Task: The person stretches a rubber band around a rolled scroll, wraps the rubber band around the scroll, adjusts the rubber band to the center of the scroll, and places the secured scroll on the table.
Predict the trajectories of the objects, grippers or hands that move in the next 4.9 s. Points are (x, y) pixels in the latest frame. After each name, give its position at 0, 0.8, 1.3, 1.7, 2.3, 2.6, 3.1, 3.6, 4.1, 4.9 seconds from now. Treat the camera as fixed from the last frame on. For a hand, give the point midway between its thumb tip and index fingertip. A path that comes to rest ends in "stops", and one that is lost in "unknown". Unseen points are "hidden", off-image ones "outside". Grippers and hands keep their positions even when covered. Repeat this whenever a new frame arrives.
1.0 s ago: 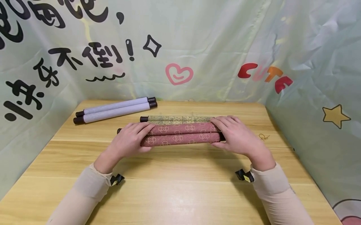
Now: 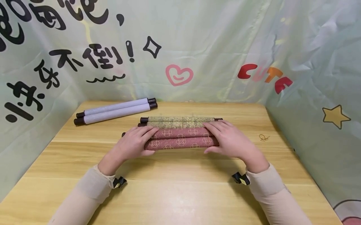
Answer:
red patterned scroll: (179, 137) (181, 139) (183, 139) (182, 140) (183, 139) (182, 139) (181, 138) (183, 141) (183, 139) (186, 142)
left hand: (159, 141) (164, 142) (166, 142) (165, 143) (167, 141) (167, 141) (166, 141) (168, 142) (166, 141) (171, 144)
right hand: (206, 138) (203, 140) (204, 141) (208, 140) (200, 141) (204, 140) (203, 138) (197, 143) (204, 140) (195, 144)

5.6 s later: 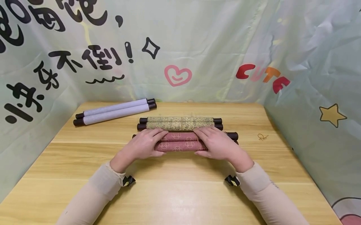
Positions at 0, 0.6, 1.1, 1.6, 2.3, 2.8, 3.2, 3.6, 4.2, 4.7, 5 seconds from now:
yellow rubber band: (198, 141) (197, 142) (196, 142) hidden hidden hidden (188, 140) (184, 139) (182, 137) stops
left hand: (169, 143) (171, 144) (170, 144) (173, 146) (171, 144) (174, 147) (170, 143) (166, 141) (163, 140) (162, 138) (165, 137)
right hand: (198, 142) (194, 145) (197, 143) (191, 146) (194, 143) (187, 148) (196, 142) (202, 140) (206, 138) stops

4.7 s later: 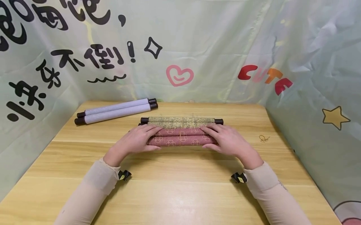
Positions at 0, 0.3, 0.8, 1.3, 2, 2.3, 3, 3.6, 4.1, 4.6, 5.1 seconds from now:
right hand: (205, 138) (206, 138) (205, 136) (204, 137) (205, 138) (206, 138) (211, 137) (235, 129) (260, 129) (267, 137) (266, 141)

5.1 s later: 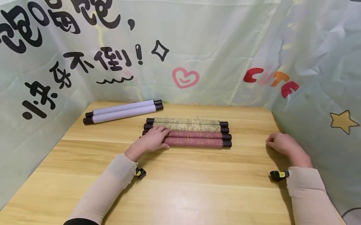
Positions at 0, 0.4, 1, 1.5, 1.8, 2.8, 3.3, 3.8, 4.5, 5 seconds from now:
yellow rubber band: (267, 140) (266, 139) (252, 131) (226, 124) (216, 124) (196, 128) (197, 126) (197, 125) (197, 126) (204, 122)
left hand: (174, 139) (174, 138) (175, 135) (186, 128) (192, 127) (204, 131) (201, 131) (198, 127) (193, 126) (192, 127)
right hand: (271, 144) (272, 141) (255, 130) (233, 122) (219, 122) (199, 126) (200, 126) (203, 126) (208, 129) (221, 117)

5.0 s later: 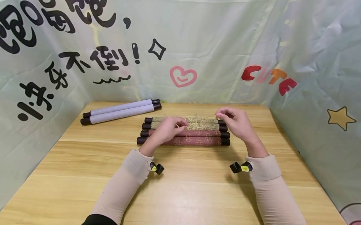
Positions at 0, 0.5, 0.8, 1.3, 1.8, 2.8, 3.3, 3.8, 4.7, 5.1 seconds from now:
yellow rubber band: (202, 121) (199, 124) (199, 123) (199, 122) (199, 123) (205, 124) (206, 127) stops
left hand: (191, 126) (193, 127) (192, 128) (192, 128) (193, 128) (166, 113) (153, 110) (144, 106) (146, 107) (145, 110)
right hand: (219, 116) (209, 122) (211, 120) (212, 118) (211, 118) (210, 119) stops

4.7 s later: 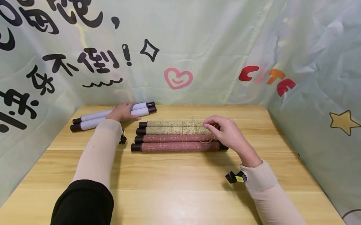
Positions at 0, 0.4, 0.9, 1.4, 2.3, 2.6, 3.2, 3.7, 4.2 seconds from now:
lavender scroll: (114, 116) (113, 120) (112, 121) (113, 121) (117, 125) (120, 128) (129, 134) (138, 139) (147, 142)
yellow rubber band: (205, 134) (206, 135) (205, 134) (204, 134) (202, 135) (201, 136) (198, 137) (194, 138) (193, 139)
left hand: (140, 110) (139, 113) (138, 115) (137, 113) (143, 116) (146, 119) (154, 126) (163, 132) (171, 137)
right hand: (207, 126) (207, 127) (207, 126) (206, 127) (206, 128) (205, 128) (202, 129) (200, 131) (198, 133)

